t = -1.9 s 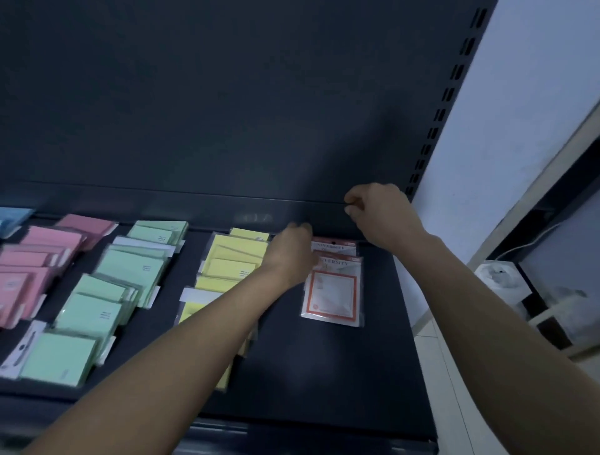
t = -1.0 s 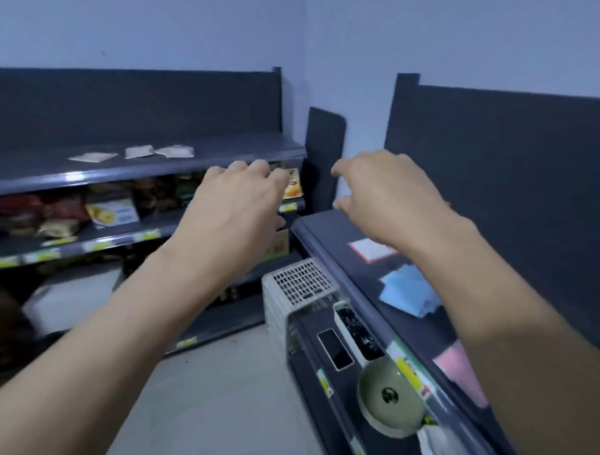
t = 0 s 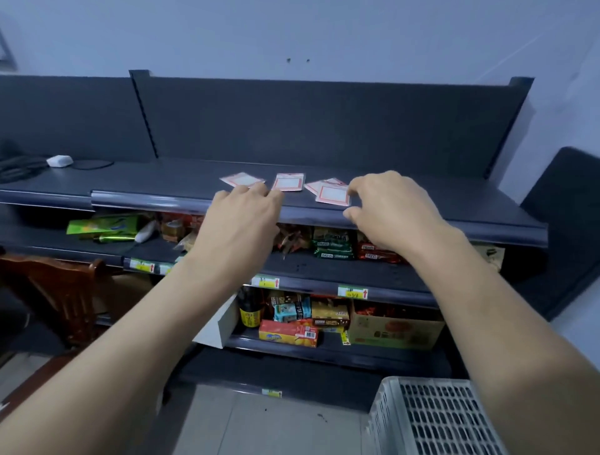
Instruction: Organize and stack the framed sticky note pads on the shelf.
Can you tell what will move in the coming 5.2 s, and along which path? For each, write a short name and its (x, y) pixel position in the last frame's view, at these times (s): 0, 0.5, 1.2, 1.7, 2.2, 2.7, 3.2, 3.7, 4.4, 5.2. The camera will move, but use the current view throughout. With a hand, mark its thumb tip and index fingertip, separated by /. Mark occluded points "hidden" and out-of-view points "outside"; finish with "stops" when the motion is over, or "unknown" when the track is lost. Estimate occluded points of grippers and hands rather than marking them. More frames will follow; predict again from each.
red-framed sticky note pad: (289, 182) (289, 182) (293, 181) (290, 174) (290, 148) (314, 149) (418, 231) hidden hidden hidden
red-framed sticky note pad: (333, 194) (333, 194) (334, 195) (336, 194) (327, 167) (359, 164) (542, 328) hidden hidden hidden
left hand: (268, 215)/(273, 198) (277, 179)/(277, 172) (300, 183)/(278, 175) (290, 178)/(274, 168) (280, 154)/(278, 149) (309, 159)/(310, 152) (423, 249)/(435, 234) unknown
right hand: (351, 198)/(352, 188) (335, 174)/(341, 170) (320, 194)/(341, 187) (326, 195)/(349, 179) (337, 161)/(333, 159) (371, 164)/(370, 161) (558, 344)/(576, 338) unknown

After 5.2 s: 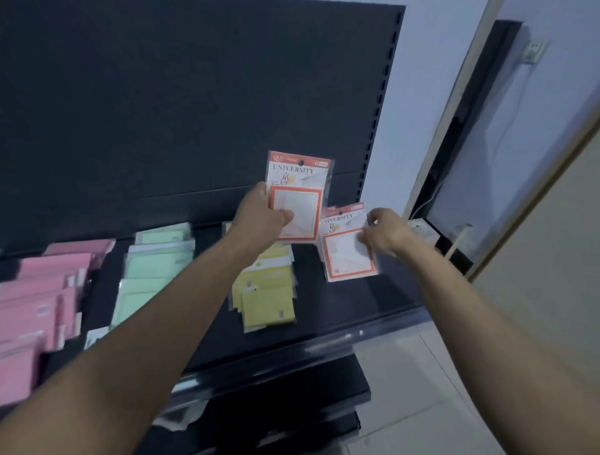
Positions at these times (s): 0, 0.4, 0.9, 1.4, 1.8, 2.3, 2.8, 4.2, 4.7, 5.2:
red-framed sticky note pad: (297, 198) (323, 221) (350, 263) (349, 272) stops
red-framed sticky note pad: (347, 246) (350, 255) (366, 251) hidden hidden hidden hidden hidden hidden hidden
left hand: (289, 210)/(287, 190) (313, 233)/(310, 222) (350, 268)/(331, 261) (241, 213)/(218, 194) unknown
right hand: (365, 236)/(361, 230) (359, 248)/(371, 242) (373, 205)/(374, 206) (264, 186)/(265, 170) outside unknown

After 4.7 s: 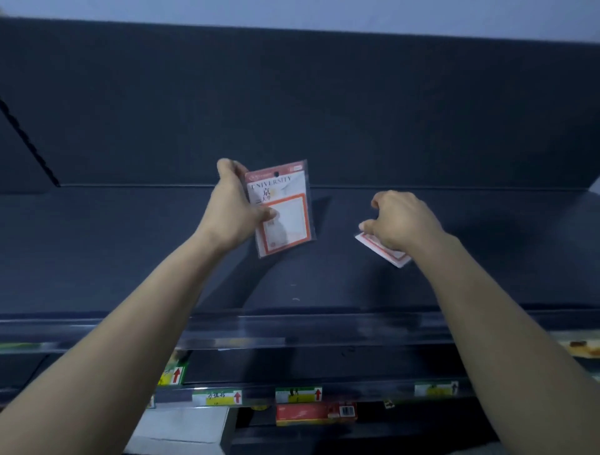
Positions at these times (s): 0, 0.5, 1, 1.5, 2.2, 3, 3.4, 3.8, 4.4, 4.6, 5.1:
red-framed sticky note pad: (280, 208) (344, 217) (383, 203) outside hidden hidden hidden hidden hidden hidden hidden
red-framed sticky note pad: (384, 247) (396, 239) (447, 223) outside hidden hidden hidden hidden hidden hidden hidden
left hand: (271, 210)/(244, 179) (341, 213)/(329, 192) (383, 196)/(380, 180) outside unknown
right hand: (365, 222)/(377, 215) (386, 245)/(421, 226) (471, 204)/(464, 196) unknown

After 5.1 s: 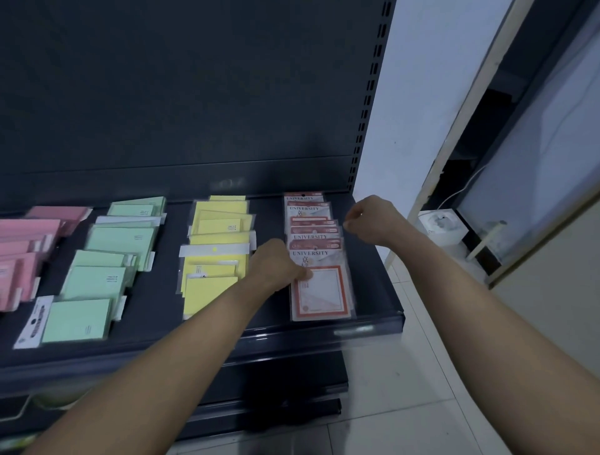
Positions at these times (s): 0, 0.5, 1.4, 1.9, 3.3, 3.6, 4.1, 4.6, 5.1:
red-framed sticky note pad: (318, 280) (319, 283) (310, 250) (306, 237) (297, 197) (295, 198) (298, 193) (298, 189) (295, 186)
stack of red-framed sticky note pads: (310, 218) (312, 233) (307, 222) (304, 213) (295, 192) (294, 190) (296, 187) (297, 183) (294, 181)
left hand: (314, 276)/(295, 263) (311, 298)/(291, 259) (302, 251)/(285, 233) (300, 234)/(297, 223) (289, 196)/(282, 181) (285, 204)/(277, 175) (286, 200)/(282, 183) (284, 201)/(281, 178) (280, 207)/(277, 179)
right hand: (348, 219)/(349, 224) (330, 271)/(339, 256) (318, 247)/(326, 233) (310, 230)/(311, 220) (303, 189)/(309, 176) (305, 200)/(307, 172) (303, 201)/(307, 180) (308, 196)/(314, 172) (308, 204)/(313, 177)

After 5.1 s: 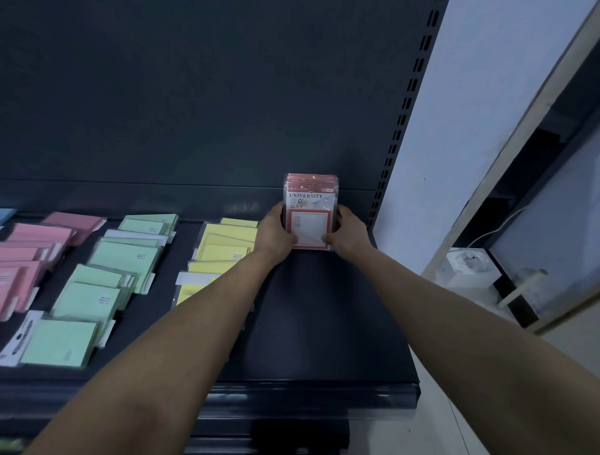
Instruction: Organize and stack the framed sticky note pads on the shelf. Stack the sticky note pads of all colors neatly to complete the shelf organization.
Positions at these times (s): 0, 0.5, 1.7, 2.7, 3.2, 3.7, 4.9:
small yellow sticky note pad: hidden hidden (166, 349) (179, 281) (158, 275) (127, 281) (102, 326)
small yellow sticky note pad: hidden hidden (188, 315) (197, 259) (182, 255) (155, 261) (138, 288)
large yellow sticky note pad with white header: hidden hidden (223, 289) (225, 253) (223, 251) (218, 254) (212, 253)
bunch of yellow sticky note pads: hidden hidden (222, 251) (218, 228) (216, 227) (217, 223) (225, 215)
left hand: (292, 239)/(292, 208) (296, 234)/(291, 210) (198, 332)/(211, 268) (205, 284)/(196, 226) (199, 277)/(193, 230) (196, 267)/(197, 228) (185, 235)/(190, 234)
right hand: (322, 238)/(331, 210) (319, 236)/(330, 213) (232, 280)/(244, 256) (238, 227)/(246, 228) (241, 228)/(237, 228) (248, 207)/(238, 210) (255, 194)/(245, 193)

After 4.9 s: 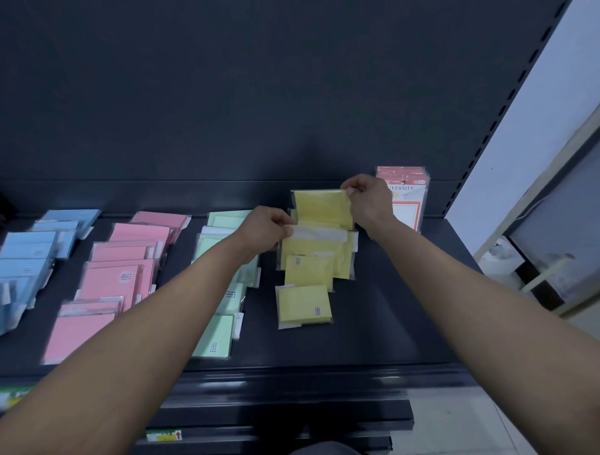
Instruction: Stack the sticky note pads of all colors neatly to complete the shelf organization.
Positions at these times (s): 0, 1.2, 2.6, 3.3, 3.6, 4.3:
large yellow sticky note pad with white header: (319, 246) (308, 245) (337, 192) (318, 215) (323, 225) (364, 209)
bunch of yellow sticky note pads: (322, 209) (319, 205) (345, 174) (320, 195) (321, 202) (369, 183)
left hand: (291, 229)/(296, 228) (288, 228)/(293, 219) (311, 225)/(293, 204) (282, 214)/(288, 202) (286, 212)/(297, 205) (322, 230)/(300, 207)
right hand: (354, 187)/(342, 187) (350, 185)/(338, 184) (356, 182)/(362, 174) (336, 203)/(333, 195) (337, 213)/(341, 196) (381, 196)/(389, 184)

